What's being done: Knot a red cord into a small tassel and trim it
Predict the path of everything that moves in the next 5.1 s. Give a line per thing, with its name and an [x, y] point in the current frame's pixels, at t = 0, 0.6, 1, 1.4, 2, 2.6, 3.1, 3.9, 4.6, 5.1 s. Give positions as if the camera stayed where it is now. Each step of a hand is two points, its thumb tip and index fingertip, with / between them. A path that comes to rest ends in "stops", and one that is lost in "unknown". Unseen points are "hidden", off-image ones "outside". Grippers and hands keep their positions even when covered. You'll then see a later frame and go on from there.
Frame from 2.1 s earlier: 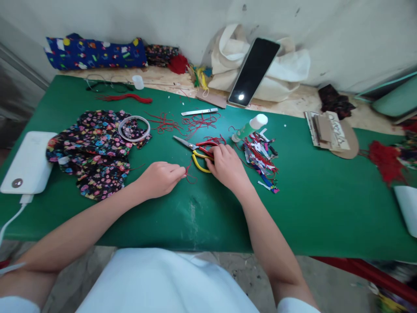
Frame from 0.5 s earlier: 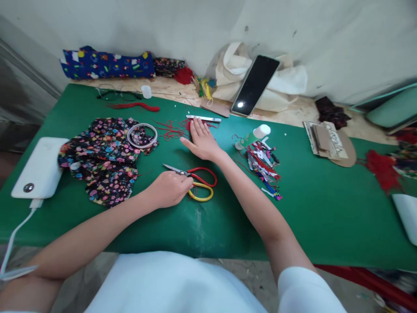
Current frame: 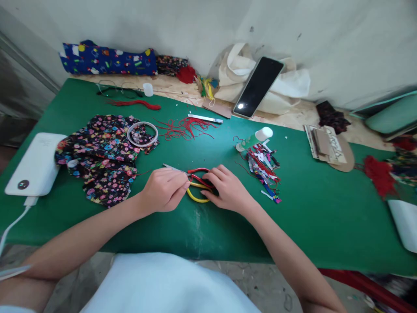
scissors with red and yellow handles: [192, 180] [196, 133] [198, 129] stops
small red cord tassel: [189, 179] [194, 179] [188, 180] [184, 180] [186, 180] [189, 182] [185, 193] [194, 178] [188, 191] [186, 188]
left hand: [187, 182]/[185, 187] [191, 186]/[187, 193] [185, 169]/[178, 181] [191, 176]/[181, 184] [188, 176]/[186, 186] [192, 178]/[196, 188] [199, 185]/[191, 198] [195, 177]/[196, 189] [198, 186]/[204, 194] [198, 180]/[196, 193]
right hand: [202, 189]/[203, 181] [206, 137]/[208, 138] [195, 157]/[189, 149] [184, 179]/[186, 178] [194, 174]/[199, 186] [205, 170]/[204, 182] [196, 172]/[200, 184] [203, 165]/[208, 178] stops

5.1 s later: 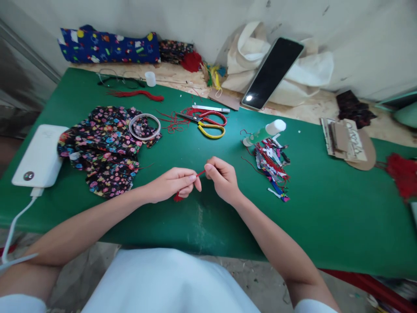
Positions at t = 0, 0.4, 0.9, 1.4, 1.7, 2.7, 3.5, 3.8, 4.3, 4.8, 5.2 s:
scissors with red and yellow handles: [203, 123] [203, 123] [204, 123] [215, 166] [199, 187] [198, 191] [197, 188] [197, 188] [197, 187] [198, 182] [212, 159]
small red cord tassel: [189, 183] [182, 178] [175, 176] [164, 169] [163, 168] [177, 160] [177, 158] [177, 158] [169, 169] [162, 174] [159, 172]
left hand: [202, 176]/[199, 189] [198, 166]/[188, 179] [191, 158]/[184, 171] [179, 152]/[174, 162] [178, 149]/[172, 160] [183, 159]/[177, 173] [184, 156]/[177, 171] [186, 157]/[178, 170] [186, 158]/[176, 170] [185, 153]/[175, 165] [178, 143]/[171, 156]
right hand: [206, 163]/[211, 176] [205, 138]/[204, 139] [221, 127]/[217, 121] [210, 162]/[210, 178] [201, 180]/[189, 198] [189, 194]/[190, 200] [190, 188]/[193, 200] [192, 188]/[195, 201] [191, 187]/[196, 200] [187, 184]/[199, 194] [209, 165]/[217, 160]

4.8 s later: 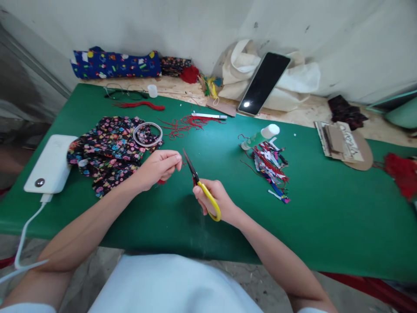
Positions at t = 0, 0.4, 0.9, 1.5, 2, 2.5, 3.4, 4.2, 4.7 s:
scissors with red and yellow handles: [199, 183] [212, 163] [212, 159] [197, 162] [200, 157] [207, 131] stops
small red cord tassel: [166, 177] [162, 175] [160, 174] [159, 172] [173, 158] [176, 156] [180, 159] hidden hidden
left hand: [186, 157]/[177, 169] [180, 148]/[173, 160] [179, 149]/[174, 161] [176, 144]/[172, 158] [180, 150]/[174, 169] [179, 150]/[176, 167] [183, 155]/[179, 172] [188, 164]/[184, 175] [190, 154]/[189, 140]
right hand: [189, 186]/[201, 197] [210, 169]/[216, 164] [211, 166]/[215, 154] [197, 164]/[196, 158] [202, 162]/[208, 153] [212, 136]/[211, 127] [223, 200]/[232, 173] [236, 184]/[258, 163] [205, 158]/[207, 137]

